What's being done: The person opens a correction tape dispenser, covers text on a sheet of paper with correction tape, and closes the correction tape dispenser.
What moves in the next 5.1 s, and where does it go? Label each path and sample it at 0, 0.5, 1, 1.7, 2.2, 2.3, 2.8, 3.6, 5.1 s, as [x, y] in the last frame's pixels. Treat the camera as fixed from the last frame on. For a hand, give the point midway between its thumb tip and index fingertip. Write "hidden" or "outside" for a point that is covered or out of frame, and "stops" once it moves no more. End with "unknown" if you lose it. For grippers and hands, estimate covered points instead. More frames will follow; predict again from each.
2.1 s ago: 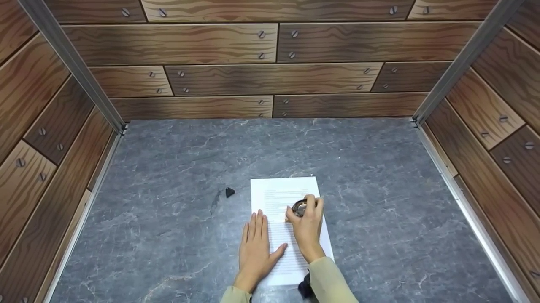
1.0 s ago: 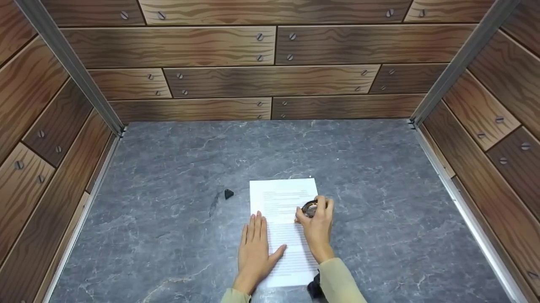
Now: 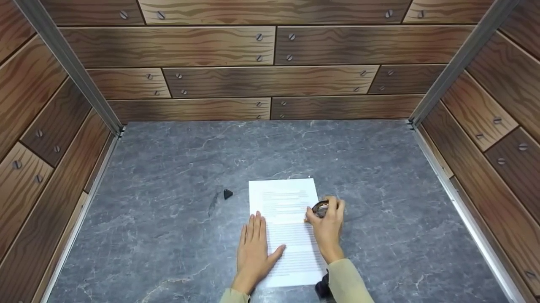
black and yellow correction tape dispenser: [321, 210] [322, 209] [323, 198] [304, 203] [292, 212] [291, 212] [291, 212] [287, 212] [298, 210]
right hand: [322, 206] [323, 204] [325, 194] [306, 200] [295, 207] [294, 208] [294, 209] [291, 208] [301, 206]

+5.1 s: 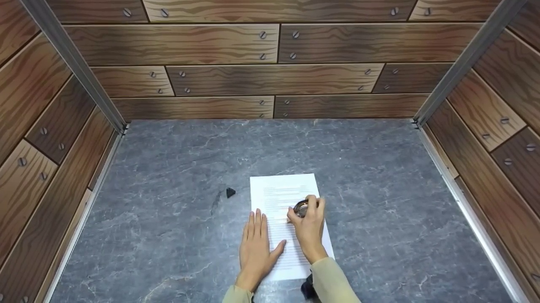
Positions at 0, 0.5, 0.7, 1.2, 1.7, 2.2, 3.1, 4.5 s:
black and yellow correction tape dispenser: [300, 209] [307, 209] [310, 209] [317, 209] [322, 208] [326, 208] [324, 204] [294, 217]
right hand: [304, 206] [310, 205] [312, 205] [318, 205] [323, 205] [327, 204] [325, 201] [297, 212]

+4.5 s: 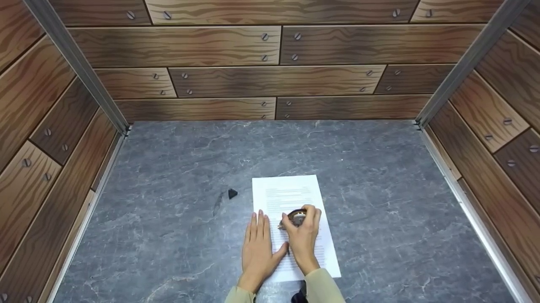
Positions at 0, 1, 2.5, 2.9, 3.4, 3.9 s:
black and yellow correction tape dispenser: [296, 218] [292, 216] [307, 216] [313, 216] [322, 215] [329, 214]
right hand: [299, 214] [294, 212] [310, 211] [315, 212] [323, 211] [330, 210]

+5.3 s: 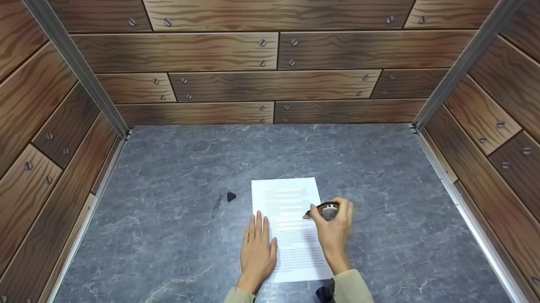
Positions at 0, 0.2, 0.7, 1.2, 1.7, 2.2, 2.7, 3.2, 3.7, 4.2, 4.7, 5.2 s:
black and yellow correction tape dispenser: [326, 210] [322, 212] [306, 219] [297, 222] [296, 222] [294, 221] [294, 221] [294, 221] [300, 221] [308, 220] [316, 220] [324, 219]
right hand: [327, 205] [322, 207] [307, 213] [298, 217] [298, 217] [296, 217] [296, 217] [297, 217] [303, 216] [310, 215] [318, 216] [326, 215]

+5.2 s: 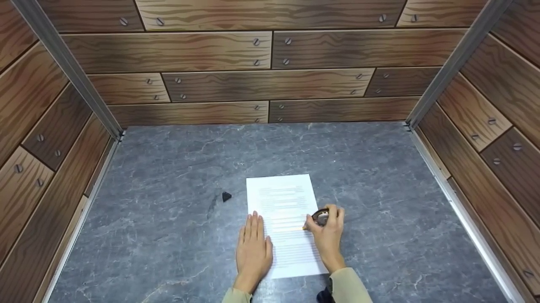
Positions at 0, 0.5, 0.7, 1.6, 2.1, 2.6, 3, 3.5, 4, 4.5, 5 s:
black and yellow correction tape dispenser: [320, 217] [324, 217] [323, 216] [325, 194] [306, 196] [299, 205] [298, 208] [298, 210] [299, 209] [299, 212] [296, 218]
small black dispenser cap: [226, 196] [226, 196] [226, 196] [226, 196] [226, 196] [228, 196] [230, 199] [232, 200] [233, 204] [251, 187] [276, 196]
right hand: [321, 213] [325, 213] [324, 212] [330, 187] [320, 195] [312, 206] [311, 208] [310, 209] [311, 209] [310, 211] [310, 219]

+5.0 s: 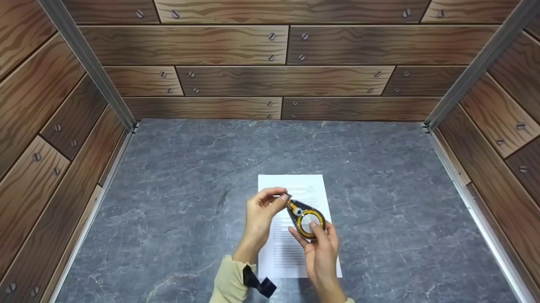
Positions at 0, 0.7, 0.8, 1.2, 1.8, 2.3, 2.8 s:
black and yellow correction tape dispenser: [306, 219] [300, 225] [300, 225] [299, 224] [321, 212] [348, 210] hidden
small black dispenser cap: [287, 195] [290, 197] [291, 197] [290, 196] [319, 188] [346, 190] hidden
left hand: [294, 197] [297, 198] [297, 199] [298, 198] [292, 202] [282, 226] unknown
right hand: [320, 220] [310, 222] [311, 222] [308, 222] [333, 215] [357, 211] unknown

